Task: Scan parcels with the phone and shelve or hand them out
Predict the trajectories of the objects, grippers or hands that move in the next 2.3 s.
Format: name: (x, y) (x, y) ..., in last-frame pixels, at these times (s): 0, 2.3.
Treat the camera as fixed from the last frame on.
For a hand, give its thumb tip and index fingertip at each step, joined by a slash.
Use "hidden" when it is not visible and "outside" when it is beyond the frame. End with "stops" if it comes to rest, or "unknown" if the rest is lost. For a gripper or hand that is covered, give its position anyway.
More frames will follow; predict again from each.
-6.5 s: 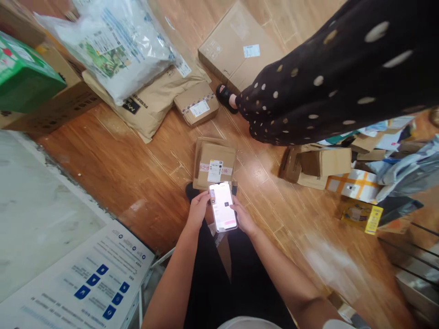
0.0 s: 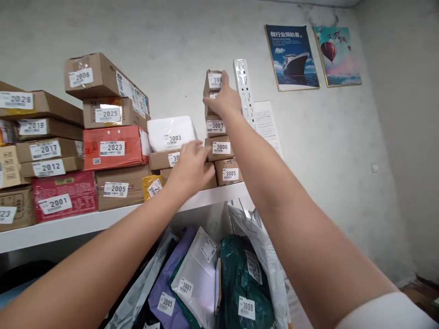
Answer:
smartphone: (218, 285) (234, 322)
small cardboard box labeled 3007: (217, 126) outside
left hand: (213, 166)/(212, 151) outside
right hand: (210, 100)/(228, 75) outside

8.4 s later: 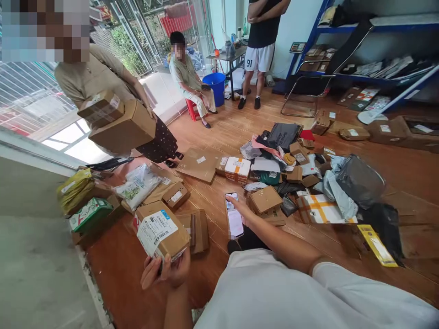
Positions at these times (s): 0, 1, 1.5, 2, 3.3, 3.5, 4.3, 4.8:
smartphone: (234, 216) (217, 135) (198, 114) (180, 105) (185, 105) stops
small cardboard box labeled 3007: (162, 234) (137, 91) (113, 87) (117, 77) hidden hidden hidden hidden
left hand: (182, 246)/(167, 258) (147, 109)/(125, 104) (121, 97)/(104, 97) unknown
right hand: (226, 197)/(227, 204) (221, 129)/(216, 131) (200, 110)/(200, 112) (181, 103)/(184, 103) (185, 107)/(187, 101) (185, 106)/(188, 101) (194, 102)/(192, 106) (189, 99)/(189, 105)

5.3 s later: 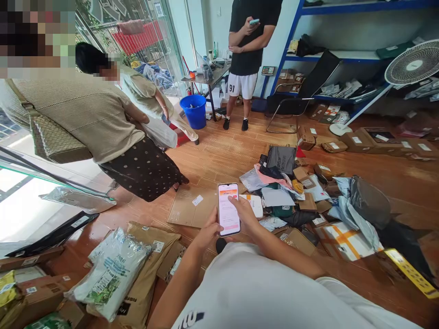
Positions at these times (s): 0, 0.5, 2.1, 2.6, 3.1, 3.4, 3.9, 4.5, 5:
smartphone: (229, 209) (225, 207) (224, 213) (225, 214) (223, 214) (218, 212) (217, 208) stops
left hand: (223, 230)/(222, 199) (223, 230)/(218, 199) (220, 236)/(218, 204) (219, 236)/(220, 203) (216, 235)/(219, 204) (212, 231)/(214, 204) (211, 227)/(212, 200) (215, 229)/(215, 198) (215, 229)/(215, 198)
right hand: (229, 197)/(226, 199) (231, 218)/(229, 193) (233, 202)/(225, 204) (228, 203)/(227, 201) (227, 203)/(224, 202) (227, 219)/(222, 195) (224, 216)/(222, 191) (223, 219)/(225, 188) (221, 214)/(224, 190)

